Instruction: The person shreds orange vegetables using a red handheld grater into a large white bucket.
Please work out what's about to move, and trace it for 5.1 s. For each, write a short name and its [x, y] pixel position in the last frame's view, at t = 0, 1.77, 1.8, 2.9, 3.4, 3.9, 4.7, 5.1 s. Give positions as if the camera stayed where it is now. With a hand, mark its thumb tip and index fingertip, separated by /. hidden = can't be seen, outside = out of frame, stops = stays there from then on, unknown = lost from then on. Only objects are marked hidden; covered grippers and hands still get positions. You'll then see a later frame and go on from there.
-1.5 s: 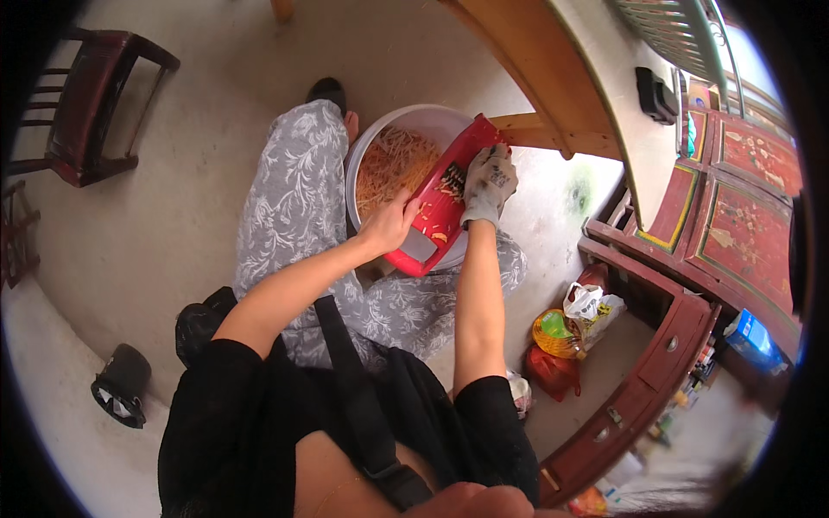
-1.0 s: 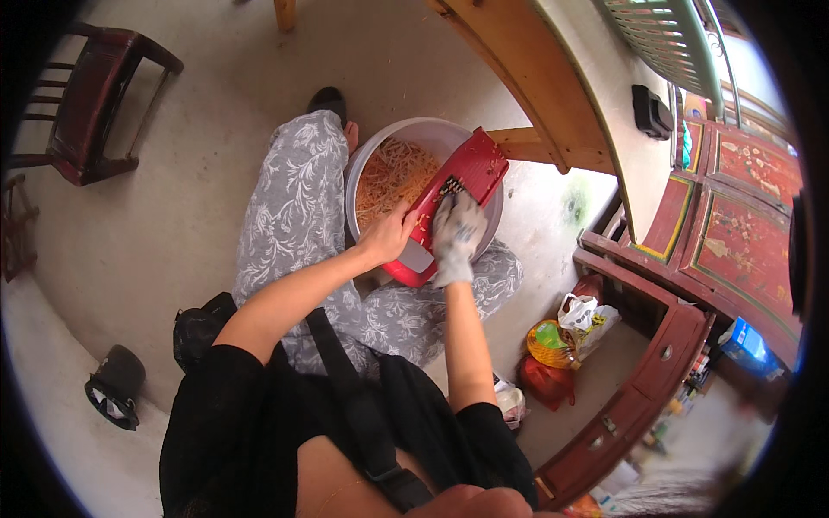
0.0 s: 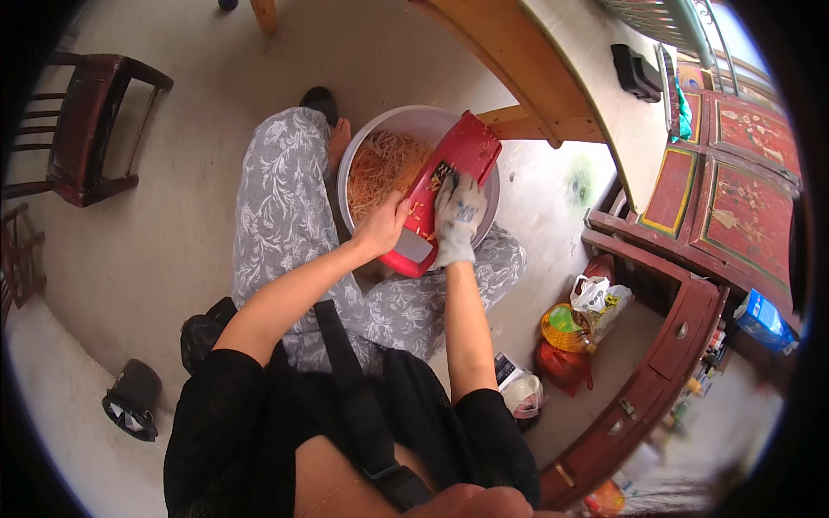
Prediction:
left hand: [405, 202]/[400, 206] [393, 198]/[390, 204] [393, 198]/[389, 204] [400, 196]/[395, 201] [404, 197]/[399, 198] [403, 200]/[398, 201] [389, 198]/[387, 201] [396, 196]/[394, 199]
right hand: [447, 182]/[455, 181] [451, 186]/[463, 173] [443, 191]/[460, 174] [463, 215]/[484, 210] [455, 217]/[473, 211] [464, 160]/[473, 164] [421, 178]/[432, 177] [455, 180]/[467, 177]

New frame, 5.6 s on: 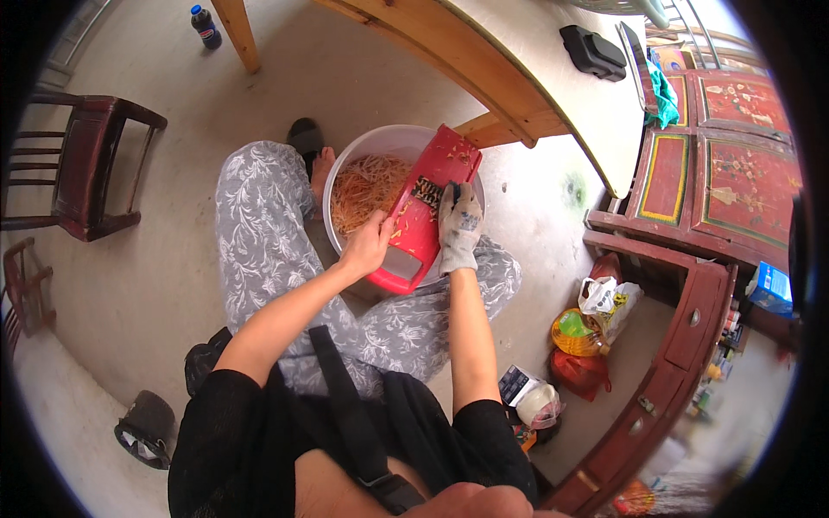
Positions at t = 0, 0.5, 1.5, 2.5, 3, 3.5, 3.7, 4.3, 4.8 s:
right hand: [448, 189]/[455, 193] [432, 199]/[441, 198] [443, 167]/[455, 168] [416, 191]/[429, 185] [423, 190]/[434, 192] [449, 176]/[458, 181] [441, 194]/[451, 197] [438, 182]/[448, 184] [428, 181]/[439, 182]

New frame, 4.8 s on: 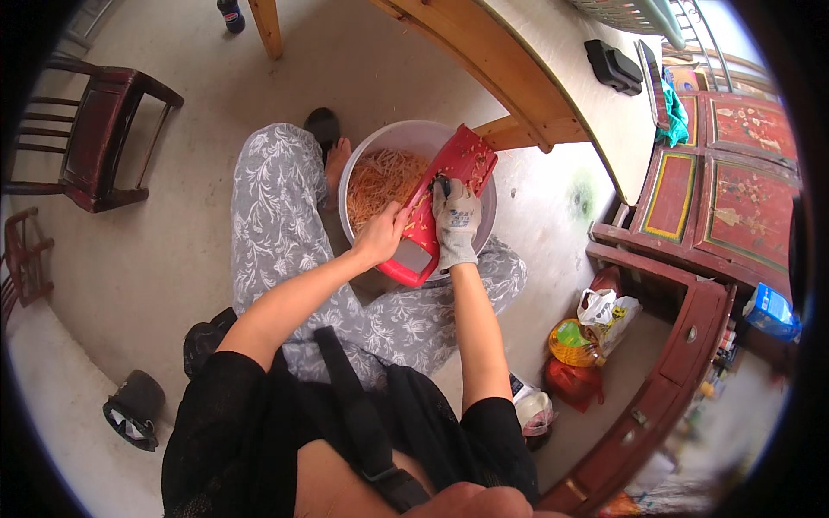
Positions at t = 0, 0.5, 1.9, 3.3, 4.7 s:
red handheld grater: [438, 198] [440, 194] [439, 205] [435, 224] [431, 213]
large sweet potato piece: hidden hidden hidden outside [483, 247]
left hand: [404, 210]/[399, 214] [407, 205]/[403, 210] [410, 223]/[402, 203] [391, 226]/[385, 239] [399, 229]/[384, 224]
right hand: [448, 177]/[458, 179] [465, 173]/[475, 177] [479, 226]/[490, 224] outside [496, 249]/[484, 229]

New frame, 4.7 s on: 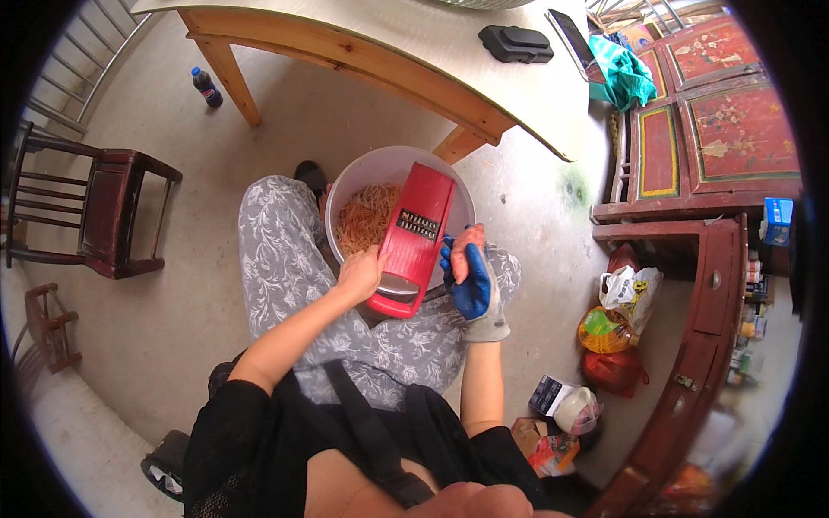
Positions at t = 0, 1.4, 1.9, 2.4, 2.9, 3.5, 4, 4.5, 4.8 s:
red handheld grater: [414, 233] [418, 214] [418, 216] [415, 217] [421, 213] stops
large sweet potato piece: [465, 250] [428, 215] [426, 219] [421, 218] [416, 217] hidden hidden hidden hidden
left hand: [388, 254]/[376, 253] [392, 236]/[388, 222] [393, 237]/[389, 224] [389, 237]/[386, 226] [388, 230]/[389, 218] [390, 233]/[390, 225] [390, 231]/[393, 224] [398, 236]/[400, 229] [392, 232]/[393, 225]
right hand: [476, 248]/[463, 234] [419, 213]/[439, 194] [416, 220]/[440, 202] [422, 183]/[447, 168] [405, 220]/[431, 200] [417, 208]/[439, 194] [415, 219]/[432, 206] [448, 186]/[462, 183] [422, 211]/[436, 203]

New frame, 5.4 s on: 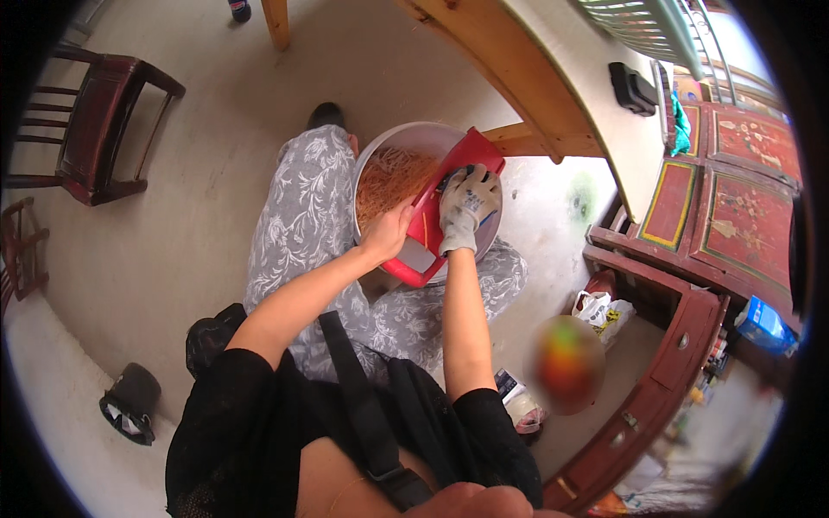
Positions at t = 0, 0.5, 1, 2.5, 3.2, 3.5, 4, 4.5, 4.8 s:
large sweet potato piece: hidden hidden hidden hidden hidden [462, 240] [448, 228] [485, 190] [484, 192]
left hand: [409, 208]/[410, 198] [409, 206]/[410, 197] [406, 206]/[407, 198] [407, 207]/[407, 199] [408, 201]/[407, 194] [409, 203]/[409, 196] [412, 212]/[411, 203] [420, 222]/[417, 209] [425, 221]/[423, 208]
right hand: [464, 171]/[477, 172] [483, 148]/[491, 151] [449, 190]/[461, 186] [451, 188]/[469, 186] [418, 212]/[449, 198] [462, 238]/[472, 218] [441, 226]/[471, 212] [471, 197]/[490, 190] [480, 188]/[495, 185]

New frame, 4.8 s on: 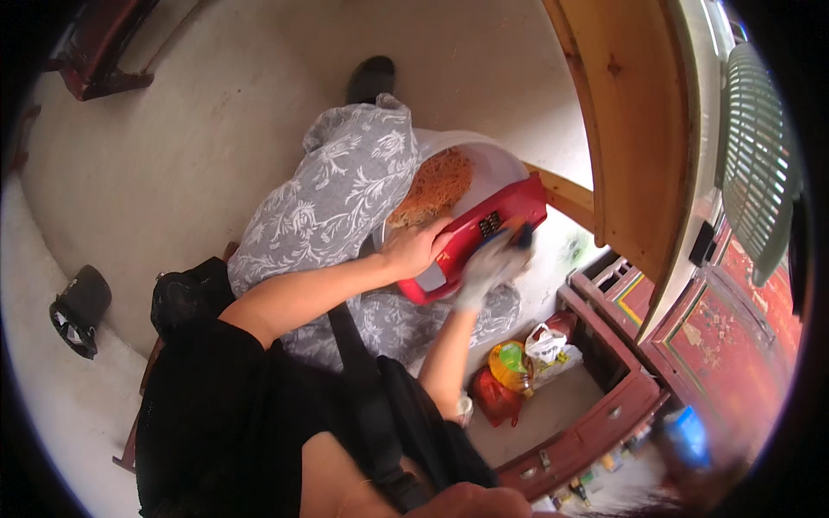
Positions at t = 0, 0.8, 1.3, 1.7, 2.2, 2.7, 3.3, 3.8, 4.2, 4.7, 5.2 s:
red handheld grater: [479, 234] [472, 232] [472, 230] [474, 228] [484, 234] [474, 230] [464, 226] [480, 228] [477, 230] stops
right hand: [512, 225]/[525, 226] [515, 204]/[527, 211] [501, 226]/[522, 226] [501, 220]/[520, 225] [537, 194]/[549, 207] [500, 204]/[516, 215] [510, 200]/[526, 203] [483, 218]/[507, 219] [488, 212]/[508, 214] [511, 198]/[524, 199] [510, 216]/[523, 219]

